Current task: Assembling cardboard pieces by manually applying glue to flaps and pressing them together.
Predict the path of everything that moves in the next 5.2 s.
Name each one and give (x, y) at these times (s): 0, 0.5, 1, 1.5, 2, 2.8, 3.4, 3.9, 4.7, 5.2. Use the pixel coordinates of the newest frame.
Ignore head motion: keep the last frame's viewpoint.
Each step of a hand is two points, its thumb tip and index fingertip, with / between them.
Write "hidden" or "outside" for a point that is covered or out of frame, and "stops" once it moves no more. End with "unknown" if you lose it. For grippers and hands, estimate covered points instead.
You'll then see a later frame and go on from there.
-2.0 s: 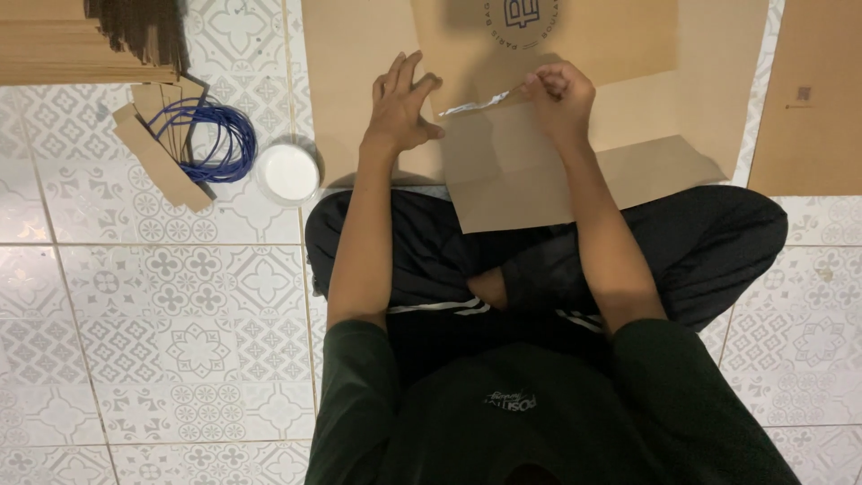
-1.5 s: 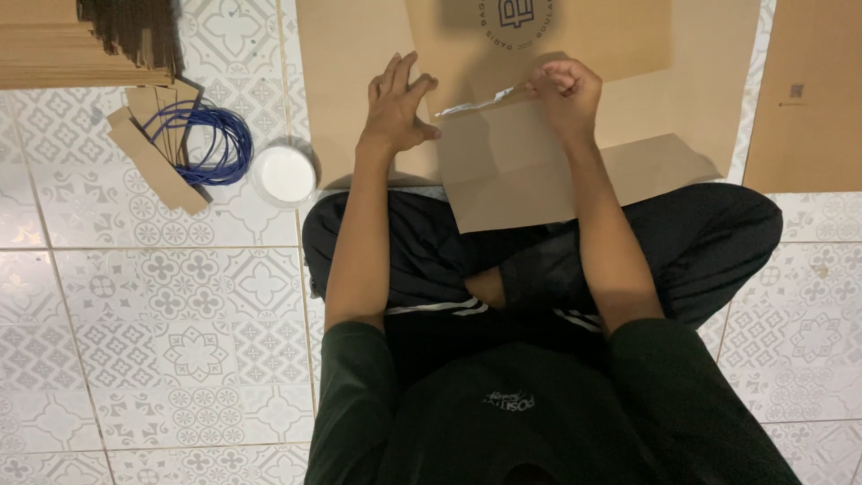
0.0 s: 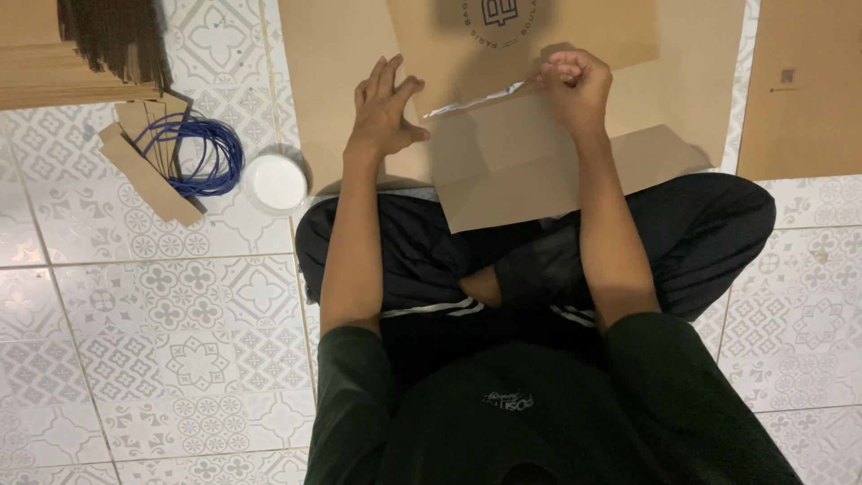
thin glue brush: (531, 79) (543, 76) (557, 72) (572, 66) (558, 60) (459, 112) stops
left hand: (423, 140)/(420, 89) (423, 140)/(419, 87) (422, 140)/(419, 89) (423, 141)/(419, 87) (432, 144)/(421, 99) (437, 149)/(424, 99) stops
right hand: (545, 67)/(549, 63) (561, 64)/(563, 60) (576, 59)/(577, 57) (595, 55)/(593, 49) (579, 47)/(588, 40) (465, 103)/(465, 93) (472, 100)/(472, 92) (467, 101)/(466, 93) stops

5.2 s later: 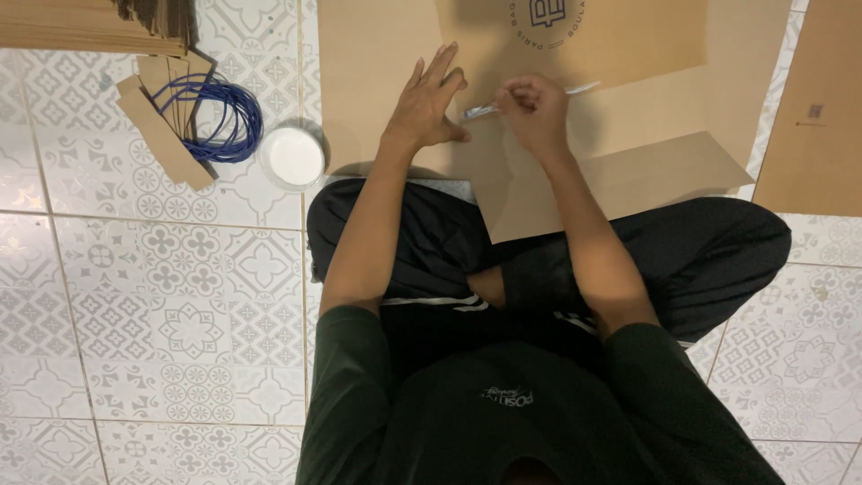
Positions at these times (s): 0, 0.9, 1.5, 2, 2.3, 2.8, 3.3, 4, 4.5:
thin glue brush: (492, 106) (523, 100) (521, 97) (656, 46) (649, 73) (625, 77) (635, 74) (604, 82) (609, 80)
left hand: (463, 144)/(459, 92) (465, 143)/(459, 94) (464, 144)/(459, 94) (467, 142)/(461, 92) (458, 142)/(453, 92) (461, 148)/(465, 78) stops
right hand: (500, 96)/(505, 89) (538, 87)/(539, 81) (545, 75)/(546, 73) (679, 30)/(688, 30) (672, 66)/(677, 64) (642, 69)/(642, 68) (652, 66)/(655, 66) (621, 73)/(622, 71) (632, 71)/(629, 70)

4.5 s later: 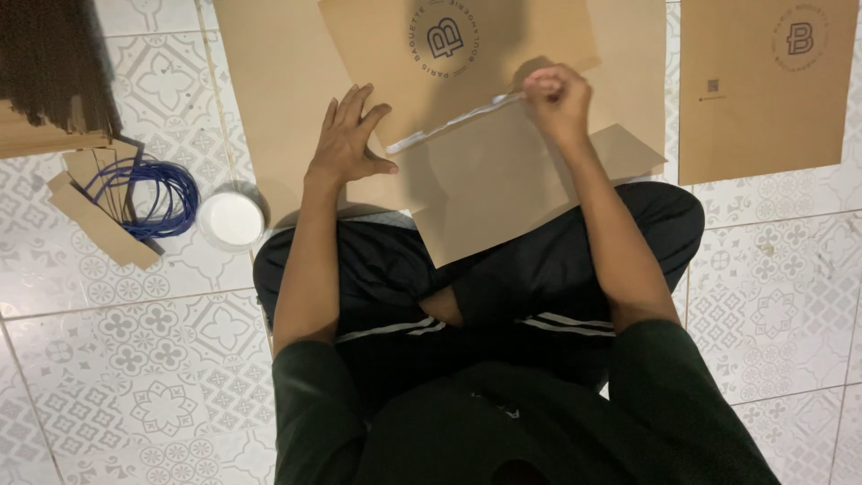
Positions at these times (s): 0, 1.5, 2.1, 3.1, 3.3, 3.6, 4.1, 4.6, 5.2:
thin glue brush: (515, 93) (528, 82) (435, 132) (473, 114) (428, 135) (480, 114) (454, 123) (451, 126) (477, 115)
right hand: (533, 82)/(530, 82) (547, 76)/(551, 71) (440, 126)/(442, 121) (486, 109)/(488, 107) (461, 122)/(463, 116) (491, 108)/(493, 112) (464, 122)/(466, 115) (461, 122)/(462, 119) (490, 111)/(491, 107)

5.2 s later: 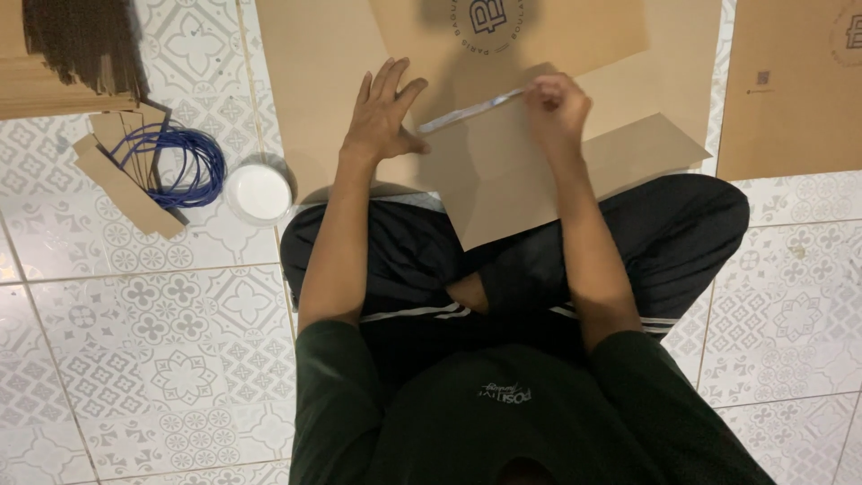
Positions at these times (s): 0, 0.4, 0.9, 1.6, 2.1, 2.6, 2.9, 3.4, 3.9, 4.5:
thin glue brush: (516, 93) (513, 95) (523, 91) (610, 33) (609, 44) (598, 54) (615, 44) (606, 50) (608, 43) (597, 53)
brown paper bag sheet with logo and folded flap: (532, 92) (532, 89) (533, 88) (530, 85) (535, 86) (535, 85) (535, 84) (535, 83) (535, 81) (512, 75)
left hand: (424, 153)/(423, 83) (424, 153)/(422, 83) (424, 154)/(422, 82) (429, 154)/(423, 79) (436, 153)/(425, 72) (440, 154)/(426, 74) (441, 156)/(426, 73) (439, 154)/(426, 72) (438, 155)/(423, 73) (402, 138)/(383, 53)
right hand: (530, 90)/(532, 85) (527, 90)/(529, 86) (535, 84)/(541, 81) (637, 17)/(647, 17) (631, 25)/(637, 26) (619, 32)/(625, 37) (644, 33)/(650, 33) (630, 39)/(637, 33) (634, 31)/(637, 27) (674, 11)/outside

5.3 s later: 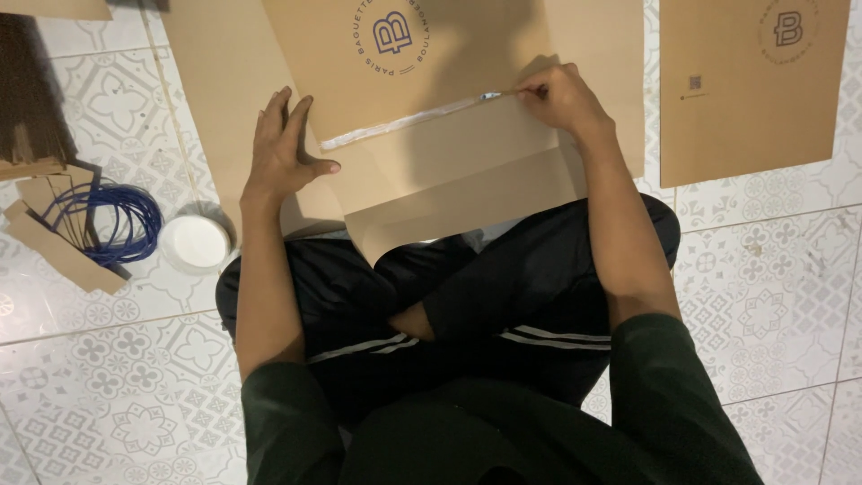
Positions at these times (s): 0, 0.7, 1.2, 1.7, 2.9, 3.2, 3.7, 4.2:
thin glue brush: (508, 93) (511, 90) (516, 91) (518, 90) (535, 84) (540, 82) (548, 81) (558, 78)
right hand: (526, 97)/(518, 90) (533, 91)/(527, 90) (517, 85)/(527, 92) (534, 88)/(534, 91) (561, 81)/(551, 82) (567, 78)/(553, 76) (575, 83)/(562, 78) (583, 82)/(572, 76)

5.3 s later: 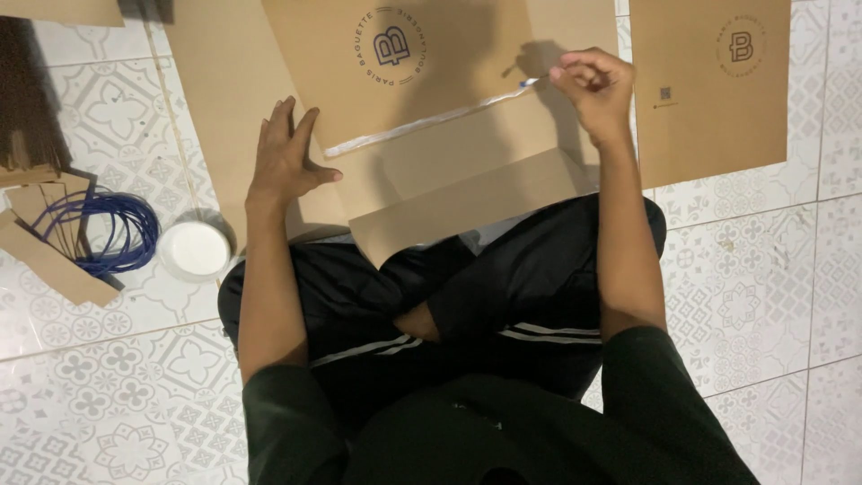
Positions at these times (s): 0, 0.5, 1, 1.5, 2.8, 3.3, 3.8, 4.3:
thin glue brush: (543, 78) (494, 94) (504, 92) (516, 86) (542, 77) (564, 70) (561, 67) (555, 74)
right hand: (552, 74)/(560, 65) (501, 86)/(500, 84) (514, 84)/(510, 83) (525, 79)/(523, 76) (554, 71)/(551, 69) (577, 67)/(572, 65) (573, 64)/(572, 61) (567, 70)/(563, 68)

